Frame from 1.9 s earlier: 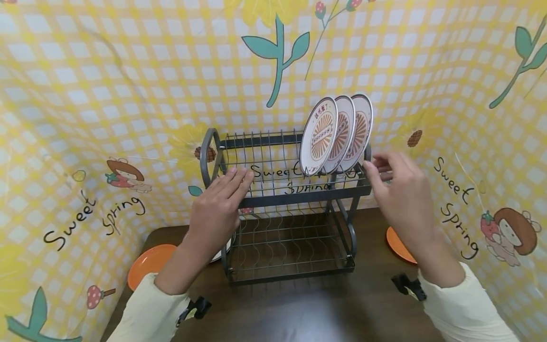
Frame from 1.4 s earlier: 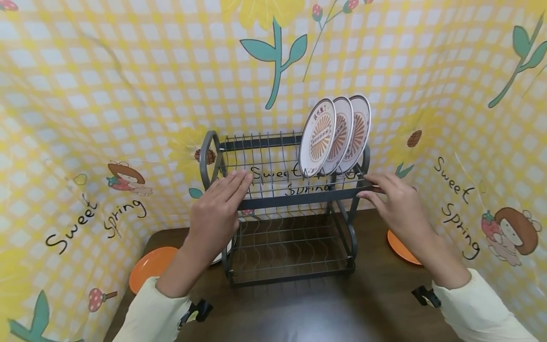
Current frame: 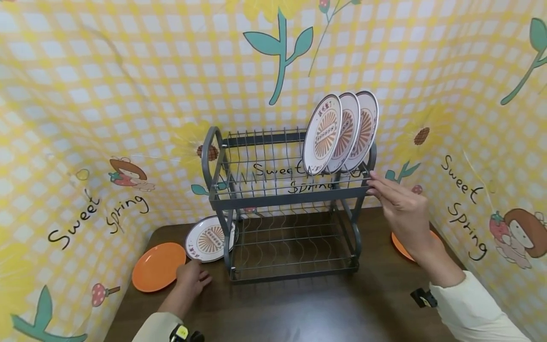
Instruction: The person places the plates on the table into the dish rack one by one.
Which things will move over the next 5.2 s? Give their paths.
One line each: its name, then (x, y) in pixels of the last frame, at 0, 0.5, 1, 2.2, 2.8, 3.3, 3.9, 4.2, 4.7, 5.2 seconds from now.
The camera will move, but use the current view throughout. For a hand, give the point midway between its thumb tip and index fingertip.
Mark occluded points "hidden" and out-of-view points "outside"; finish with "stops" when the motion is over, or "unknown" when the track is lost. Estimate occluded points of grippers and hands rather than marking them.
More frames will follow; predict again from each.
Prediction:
white plate with sunburst pattern: (210, 238) (210, 240) hidden (174, 231) (164, 231) (167, 222) (198, 196) (222, 186) (251, 178) (276, 180)
right hand: (358, 184) (359, 184) (357, 185) (358, 184) (358, 184) (358, 185) (358, 185) (358, 184) (365, 180) (324, 179)

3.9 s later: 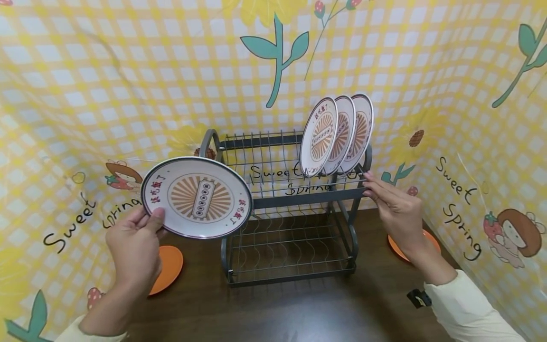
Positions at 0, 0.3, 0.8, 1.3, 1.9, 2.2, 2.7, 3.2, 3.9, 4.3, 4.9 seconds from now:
white plate with sunburst pattern: (196, 198) (219, 188) (248, 180) (273, 181) (280, 183) (288, 181) (319, 136) (319, 111) (304, 111) (301, 122) (296, 135)
left hand: (156, 199) (178, 192) (205, 185) (227, 186) (233, 187) (238, 187) stops
right hand: (354, 186) (354, 186) (361, 181) (320, 181) (309, 188) (317, 185) (344, 152) (338, 130) (311, 117) (306, 122) (301, 131)

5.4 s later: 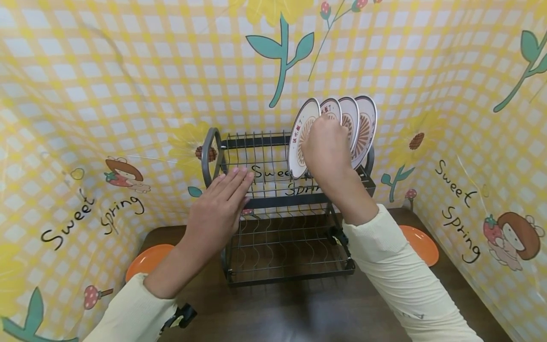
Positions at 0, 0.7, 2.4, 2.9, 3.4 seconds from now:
right hand: (308, 136) (311, 133) (407, 208) (418, 249) (417, 258)

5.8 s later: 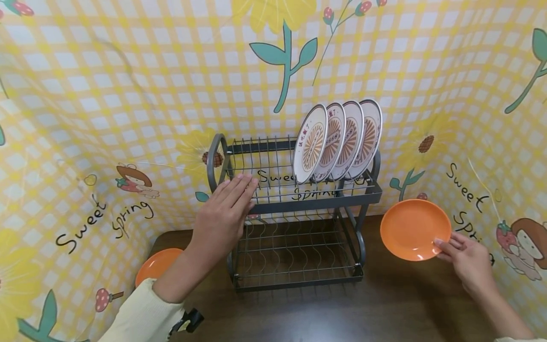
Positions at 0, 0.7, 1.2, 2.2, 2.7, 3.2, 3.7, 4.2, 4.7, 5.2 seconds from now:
orange plate: (415, 230) (397, 231) (384, 228) (342, 166) (317, 131) (301, 129) (290, 136) (286, 148) (284, 158) (285, 159)
right hand: (423, 233) (408, 229) (399, 225) (367, 172) (336, 134) (313, 126) (293, 134) (282, 140) (285, 147) (285, 149)

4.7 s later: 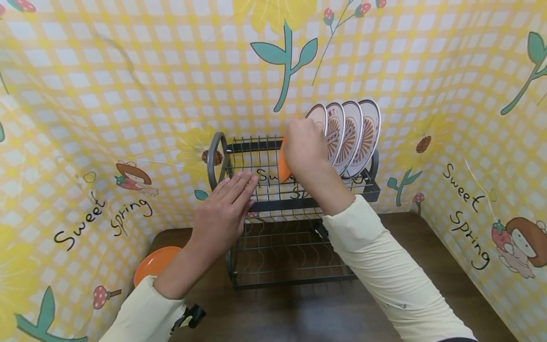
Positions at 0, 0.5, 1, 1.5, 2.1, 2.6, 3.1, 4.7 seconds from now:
orange plate: (284, 157) (285, 158) (292, 151) stops
right hand: (285, 145) (285, 148) (293, 140) (364, 152) (359, 187) stops

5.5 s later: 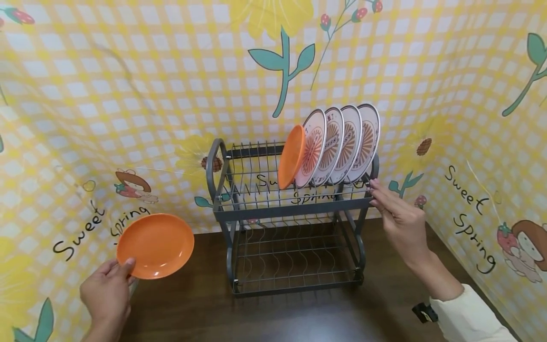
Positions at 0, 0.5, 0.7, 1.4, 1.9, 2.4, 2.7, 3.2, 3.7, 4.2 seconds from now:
orange plate: (156, 246) (143, 235) (147, 232) (173, 214) (199, 205) (224, 198) (245, 198) (274, 205) (281, 184) (306, 131)
left hand: (125, 252) (108, 236) (112, 229) (135, 210) (162, 201) (185, 198) (204, 198) (229, 199) (222, 193) (237, 202)
right hand: (361, 195) (360, 195) (360, 195) (361, 196) (365, 192) (341, 192) (311, 190) (288, 197) (303, 185) (318, 135)

